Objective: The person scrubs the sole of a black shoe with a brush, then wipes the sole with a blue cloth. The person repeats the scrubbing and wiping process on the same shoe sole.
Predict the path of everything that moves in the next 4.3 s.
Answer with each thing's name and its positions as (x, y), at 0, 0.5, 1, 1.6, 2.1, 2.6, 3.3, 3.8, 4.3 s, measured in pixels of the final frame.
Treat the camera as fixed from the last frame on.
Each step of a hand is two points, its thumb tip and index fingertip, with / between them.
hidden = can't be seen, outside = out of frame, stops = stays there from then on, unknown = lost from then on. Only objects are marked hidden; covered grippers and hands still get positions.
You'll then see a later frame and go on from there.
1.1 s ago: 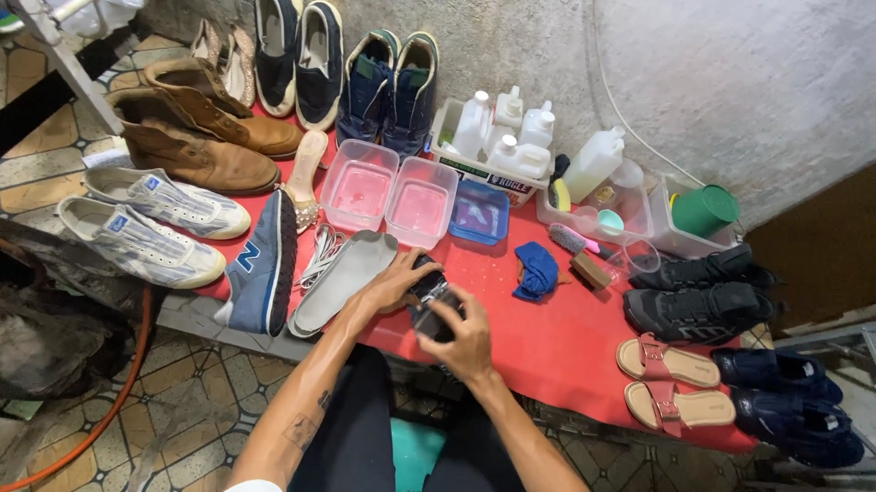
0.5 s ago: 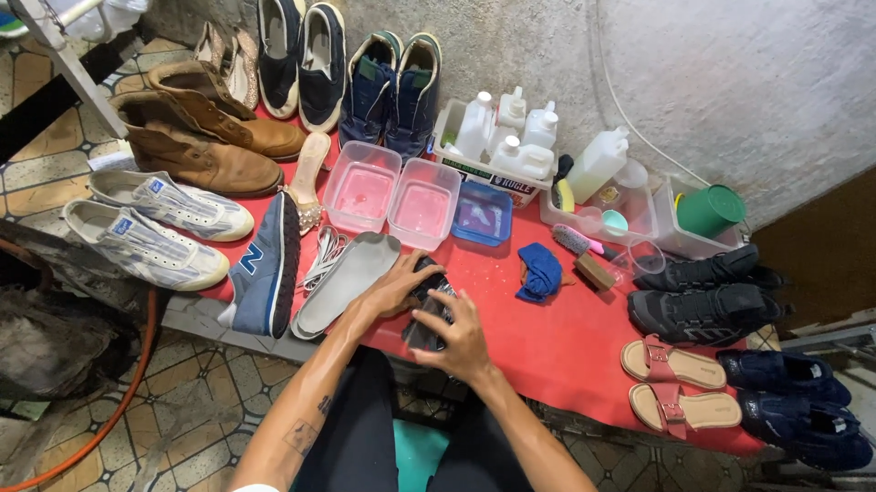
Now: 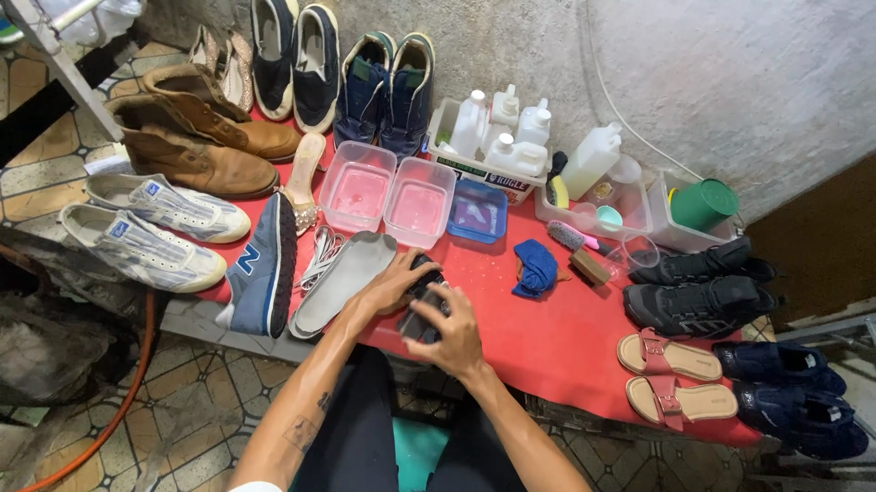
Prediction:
dark scrubbing brush: (426, 316) (439, 304) (444, 292) (438, 304) (444, 302) (442, 321) (436, 341) (448, 329) (477, 302)
left hand: (412, 300)/(437, 266) (415, 304)/(435, 268) (419, 311)/(437, 268) (415, 303)/(436, 266) (417, 309)/(435, 265) (421, 312)/(436, 265) stops
right hand: (406, 339)/(412, 304) (422, 321)/(434, 288) (427, 304)/(442, 275) (422, 320)/(431, 287) (425, 320)/(434, 288) (424, 341)/(431, 307) (417, 366)/(425, 328) (425, 345)/(440, 311) (454, 318)/(473, 291)

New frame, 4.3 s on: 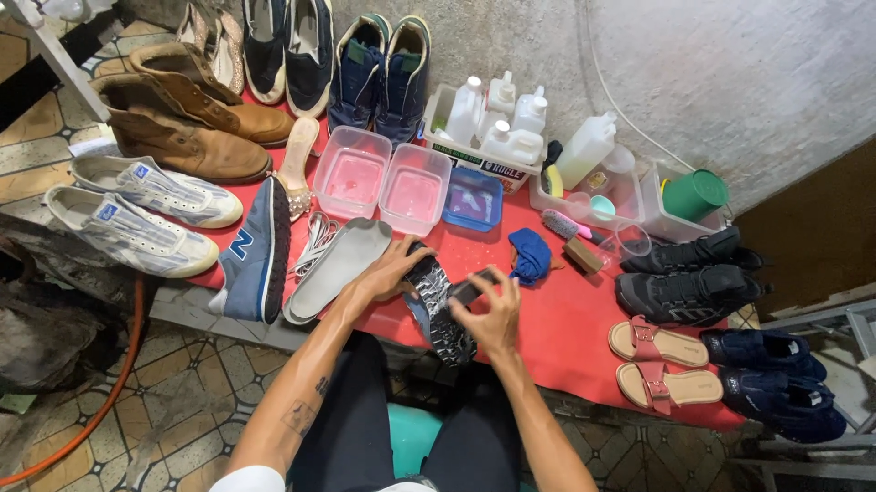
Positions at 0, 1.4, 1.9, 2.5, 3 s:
dark scrubbing brush: (472, 288) (430, 324) (416, 329) (433, 297) (425, 308)
left hand: (417, 302)/(432, 253) (417, 299)/(432, 256) (414, 292)/(433, 256) (415, 295)/(432, 256) (404, 282)/(437, 251)
right hand: (450, 303)/(468, 277) (415, 350)/(419, 315) (399, 354)/(403, 318) (418, 315)/(428, 282) (411, 327)/(415, 291)

